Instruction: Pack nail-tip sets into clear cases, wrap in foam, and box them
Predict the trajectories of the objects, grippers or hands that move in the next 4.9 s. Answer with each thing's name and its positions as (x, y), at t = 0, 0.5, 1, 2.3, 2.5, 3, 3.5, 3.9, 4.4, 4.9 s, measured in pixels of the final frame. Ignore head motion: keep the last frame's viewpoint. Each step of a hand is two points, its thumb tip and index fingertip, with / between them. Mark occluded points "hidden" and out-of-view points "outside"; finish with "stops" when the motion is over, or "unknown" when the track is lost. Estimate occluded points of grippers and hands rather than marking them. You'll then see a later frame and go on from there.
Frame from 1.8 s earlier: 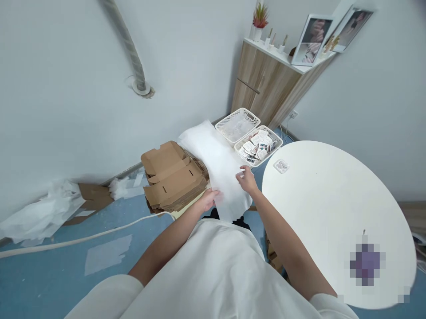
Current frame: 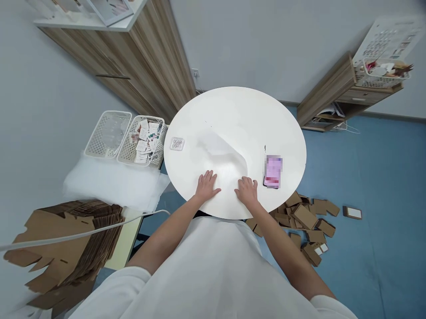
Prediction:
clear case of nail tips: (177, 144) (177, 144) (177, 144) (177, 144) (177, 144) (184, 151) (218, 176) (222, 182) (219, 185) (219, 185)
left hand: (220, 189)/(218, 177) (215, 186)/(213, 173) (208, 189)/(210, 180) (170, 151)/(168, 144) (171, 151)/(171, 144) (180, 156)/(181, 147) (211, 183)/(217, 171) (214, 190)/(219, 181) (210, 208)/(212, 197) (211, 197)/(211, 199)
right hand: (237, 189)/(238, 183) (236, 183)/(239, 177) (235, 194)/(234, 187) (184, 158)/(187, 148) (182, 158)/(186, 147) (192, 160)/(197, 149) (226, 184)/(230, 170) (230, 188)/(231, 175) (231, 208)/(231, 198) (232, 203)/(233, 201)

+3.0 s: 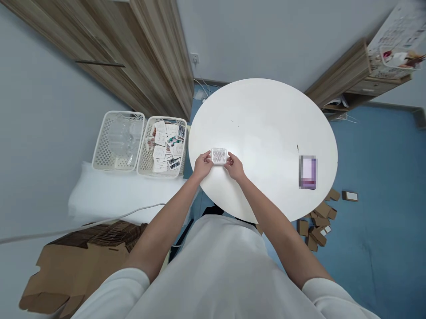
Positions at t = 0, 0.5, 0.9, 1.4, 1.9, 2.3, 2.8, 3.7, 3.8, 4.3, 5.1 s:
white foam sheet: (258, 161) (258, 161) (258, 161) (258, 161) (258, 161) (257, 166) (260, 170) stops
clear case of nail tips: (219, 157) (266, 184) (270, 190) (275, 196) (275, 196) (275, 196) (275, 196) hidden hidden hidden hidden
left hand: (212, 162)/(210, 152) (251, 189)/(254, 176) (253, 196)/(256, 186) (251, 215)/(251, 203) (251, 204)/(249, 205) (251, 203)/(250, 203) (251, 206)/(252, 206) (258, 205)/(262, 197) (256, 203)/(260, 196) (256, 203)/(259, 195) (262, 195)/(258, 194)
right hand: (226, 166)/(228, 152) (267, 189)/(268, 174) (268, 192)/(266, 178) (271, 213)/(269, 202) (272, 207)/(271, 205) (269, 206)/(269, 202) (278, 209)/(273, 209) (278, 195)/(276, 189) (278, 197)/(277, 189) (266, 203)/(264, 195) (274, 194)/(269, 188)

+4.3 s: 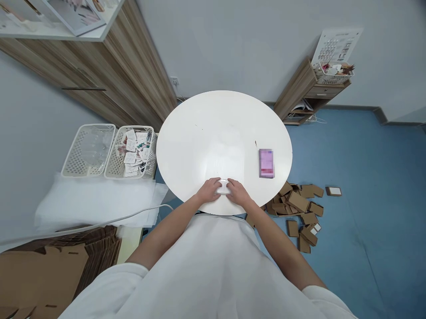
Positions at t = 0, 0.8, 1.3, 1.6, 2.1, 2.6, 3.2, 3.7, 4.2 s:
white foam sheet: (224, 165) (225, 167) (224, 168) (224, 173) (224, 179) (224, 174) (225, 173) (224, 182) (223, 176)
left hand: (219, 196)/(222, 188) (220, 186)/(219, 187) (216, 183)/(214, 176) (220, 195)/(222, 182) (218, 201)/(221, 190) (218, 181)/(217, 178) (220, 188)/(221, 177) (219, 195)/(221, 187) (214, 175)/(214, 169)
right hand: (229, 196)/(226, 188) (233, 185)/(230, 180) (235, 182)/(233, 175) (229, 197)/(228, 185) (231, 203)/(229, 190) (232, 182)/(231, 181) (230, 189)/(230, 177) (229, 194)/(229, 187) (232, 173)/(232, 170)

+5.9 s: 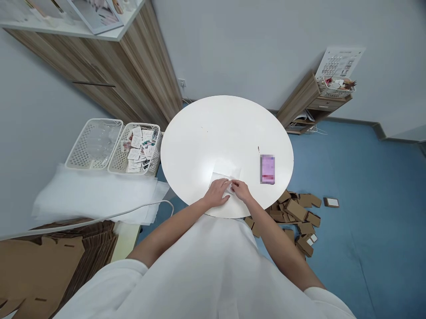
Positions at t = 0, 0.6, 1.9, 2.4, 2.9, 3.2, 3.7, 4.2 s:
white foam sheet: (225, 181) (223, 181) (227, 175) (228, 175) (228, 175) (228, 176) (221, 192) (222, 186)
left hand: (229, 197)/(232, 184) (224, 203)/(229, 195) (228, 188)/(227, 187) (228, 200)/(231, 187) (224, 196)/(226, 182) (221, 197)/(226, 180) (214, 202)/(218, 197) (216, 190)/(214, 185)
right hand: (234, 185)/(230, 183) (231, 192)/(231, 179) (229, 190)/(227, 177) (234, 186)/(231, 173) (232, 196)/(224, 180) (231, 193)/(223, 180) unknown

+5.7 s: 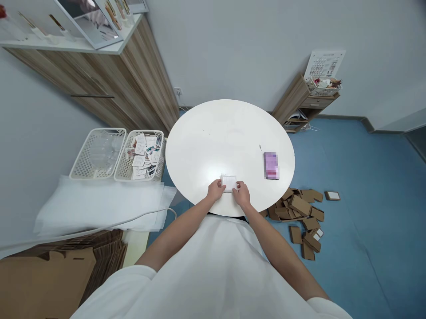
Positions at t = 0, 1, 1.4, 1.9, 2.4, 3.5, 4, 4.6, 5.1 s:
white foam sheet: (229, 183) (229, 184) (225, 183) (196, 177) (176, 160) stops
left hand: (225, 187)/(222, 181) (224, 188)/(220, 185) (221, 189)/(218, 184) (192, 183)/(189, 178) (175, 168)/(172, 161) (182, 179)/(174, 170) (181, 206)/(177, 201) (124, 248)/(119, 244) (88, 288)/(83, 284)
right hand: (235, 190)/(237, 183) (238, 191)/(235, 184) (234, 189)/(232, 182) (205, 184)/(203, 175) (181, 169)/(184, 159) (192, 182)/(198, 170) (196, 189)/(195, 178) (146, 223)/(141, 219) (97, 265)/(93, 263)

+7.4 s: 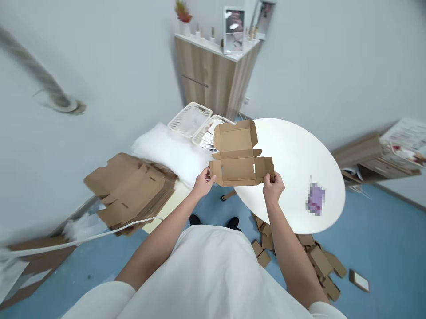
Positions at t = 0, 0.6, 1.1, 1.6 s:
flat brown cardboard box blank: (238, 157) (282, 183) (279, 183) (278, 183)
left hand: (215, 178)/(213, 167) (261, 187)/(257, 177) (258, 183)/(253, 177) (257, 190)/(248, 182)
right hand: (269, 175)/(268, 173) (306, 203)/(303, 200) (294, 204)/(299, 200) (296, 195)/(302, 190)

